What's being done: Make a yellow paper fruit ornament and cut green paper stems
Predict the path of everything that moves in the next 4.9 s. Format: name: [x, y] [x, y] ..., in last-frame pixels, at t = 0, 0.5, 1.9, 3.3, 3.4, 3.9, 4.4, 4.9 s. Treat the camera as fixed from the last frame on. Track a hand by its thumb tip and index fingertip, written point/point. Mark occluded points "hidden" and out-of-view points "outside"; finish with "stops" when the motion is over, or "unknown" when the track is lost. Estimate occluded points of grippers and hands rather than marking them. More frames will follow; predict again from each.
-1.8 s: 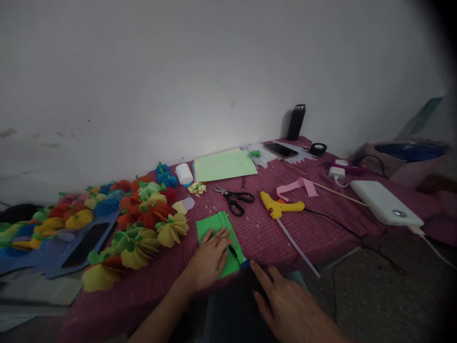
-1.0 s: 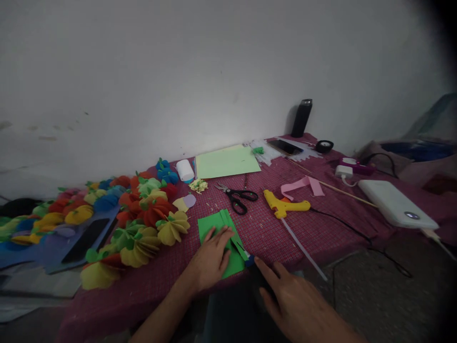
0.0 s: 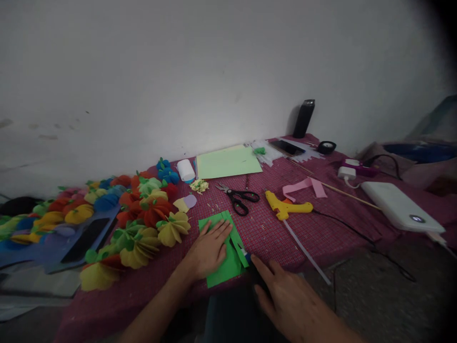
black and blue utility knife: [255, 267] [253, 263] [251, 256] [247, 251] [246, 250] [250, 252] [250, 262] [246, 248]
right hand: [264, 285]/[254, 258] [263, 278]/[252, 252] [261, 271]/[250, 248] [257, 263]/[247, 241] [255, 261]/[246, 241] [260, 263]/[250, 242] [265, 276]/[251, 254] [255, 257]/[245, 238]

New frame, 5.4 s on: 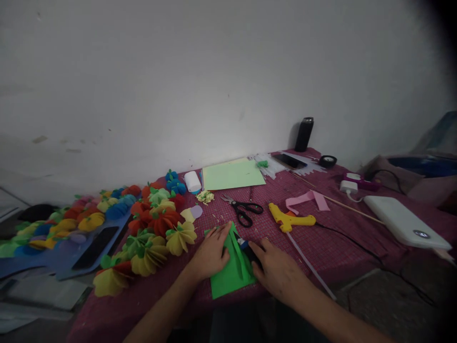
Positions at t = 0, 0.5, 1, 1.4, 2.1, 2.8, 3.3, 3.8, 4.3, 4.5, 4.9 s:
black and blue utility knife: [248, 252] [246, 249] [248, 249] [247, 249] [247, 246] [248, 245] [248, 239] [257, 237] [256, 232] [249, 231] [253, 224]
green paper strip: [239, 253] [239, 253] [239, 253] [239, 253] [239, 253] [239, 253] [239, 253] [239, 255] [218, 240] [197, 242] [219, 229]
left hand: [224, 252]/[232, 224] [224, 250]/[232, 223] [224, 251]/[231, 221] [224, 250]/[231, 219] [224, 251]/[230, 220] [222, 248]/[231, 222] [235, 241]/[226, 216] [229, 227]/[233, 216] [205, 230]/[208, 221] [179, 231]/[173, 214] [203, 216]/[196, 196]
right hand: [257, 261]/[249, 243] [252, 257]/[245, 240] [255, 258]/[247, 241] [253, 256]/[246, 239] [251, 254]/[245, 238] [254, 253]/[247, 236] [253, 247]/[248, 231] [261, 246]/[259, 230] [260, 241]/[257, 227] [252, 240]/[251, 228] [256, 233]/[256, 221]

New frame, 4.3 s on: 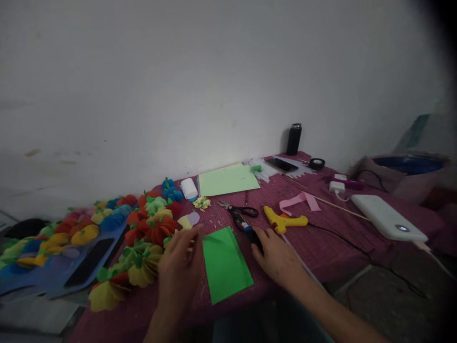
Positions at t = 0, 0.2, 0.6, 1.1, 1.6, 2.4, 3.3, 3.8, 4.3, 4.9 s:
black and blue utility knife: [252, 235] [245, 235] [250, 228] [239, 233] [250, 239] stops
green paper strip: [214, 241] [196, 243] [215, 230] [211, 239] [215, 244] [237, 256] [253, 275] [260, 287] [253, 262] [256, 267]
left hand: [203, 235]/[205, 226] [178, 237]/[172, 221] [200, 222]/[194, 203] [197, 228]/[186, 210] [199, 231]/[192, 214] [225, 236]/[215, 221] [252, 250]/[253, 251] [257, 256]/[258, 259] [259, 261]/[262, 264] [258, 260]/[261, 259]
right hand: [256, 244]/[254, 230] [249, 244]/[247, 231] [252, 237]/[252, 224] [245, 242]/[244, 229] [261, 290]/[246, 287] [245, 274]/[250, 289] [265, 281]/[252, 276] [274, 278]/[257, 276] [263, 278]/[261, 288] [265, 276]/[264, 291]

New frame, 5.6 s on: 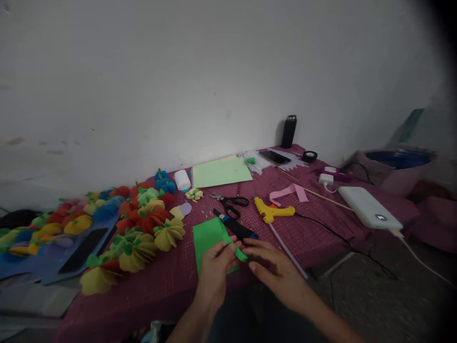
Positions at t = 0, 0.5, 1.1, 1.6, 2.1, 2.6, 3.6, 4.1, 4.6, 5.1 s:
green paper strip: [240, 253] [237, 250] [236, 249] [246, 265] [249, 280] [252, 285] [249, 262] [248, 262] [248, 255] [247, 263]
left hand: [236, 243]/[236, 239] [241, 247]/[241, 240] [239, 248]/[240, 242] [249, 260]/[239, 239] [250, 266]/[244, 242] [249, 267]/[244, 244] [252, 271]/[237, 244] [242, 261]/[249, 260] [247, 266]/[252, 266] [248, 271]/[253, 279]
right hand: [252, 261]/[244, 252] [242, 262]/[241, 247] [241, 264]/[242, 244] [246, 260]/[244, 258] [252, 267]/[245, 270] [258, 270]/[247, 274] [252, 252]/[251, 258] [250, 245]/[251, 252] [245, 261]/[247, 261] [247, 252]/[250, 262]

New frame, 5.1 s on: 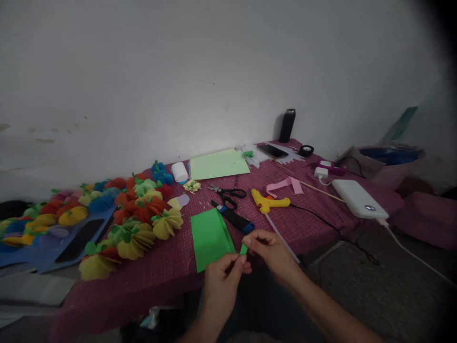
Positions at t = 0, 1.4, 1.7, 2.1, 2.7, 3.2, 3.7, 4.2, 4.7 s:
green paper strip: [244, 249] [243, 248] [241, 253] [237, 254] [208, 243] [207, 204] [207, 209] [205, 215] [210, 215]
black-handled scissors: [225, 193] [225, 193] [225, 193] [225, 193] [225, 193] [224, 193] [226, 192] [242, 227] [232, 249]
left hand: [244, 257]/[249, 263] [241, 257]/[245, 265] [240, 259]/[246, 266] [240, 260]/[244, 263] [212, 233]/[213, 236] [207, 206]/[209, 204] [208, 206]/[209, 204] [205, 205]/[213, 208] [205, 204]/[215, 209]
right hand: [244, 239]/[247, 248] [242, 258]/[240, 247] [243, 248]/[243, 253] [240, 248]/[242, 258] [232, 218]/[229, 211] [233, 197]/[233, 193] [229, 198]/[232, 191] [243, 246]/[234, 231] [243, 263]/[226, 270]

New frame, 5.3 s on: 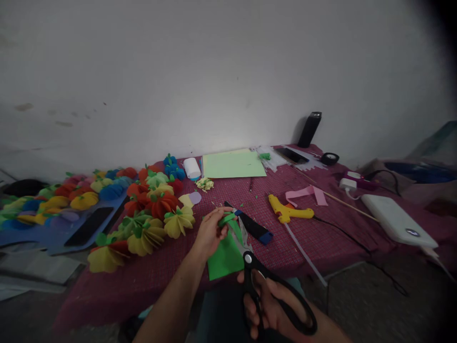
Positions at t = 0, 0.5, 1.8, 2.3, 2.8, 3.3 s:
green paper strip: [227, 219] [228, 220] [233, 220] [243, 226] [242, 227] [238, 219]
black-handled scissors: [253, 265] [252, 260] [255, 257] [273, 228] [266, 210] [273, 211]
left hand: [225, 210]/[232, 211] [227, 211]/[234, 212] [234, 219]/[235, 206] [242, 224]/[235, 201] [241, 227]/[235, 201] [241, 228]/[235, 221]
right hand: [267, 280]/[243, 284] [264, 272]/[244, 278] [259, 273]/[254, 284] [259, 238]/[268, 217] [247, 228]/[259, 214] [249, 221]/[261, 212]

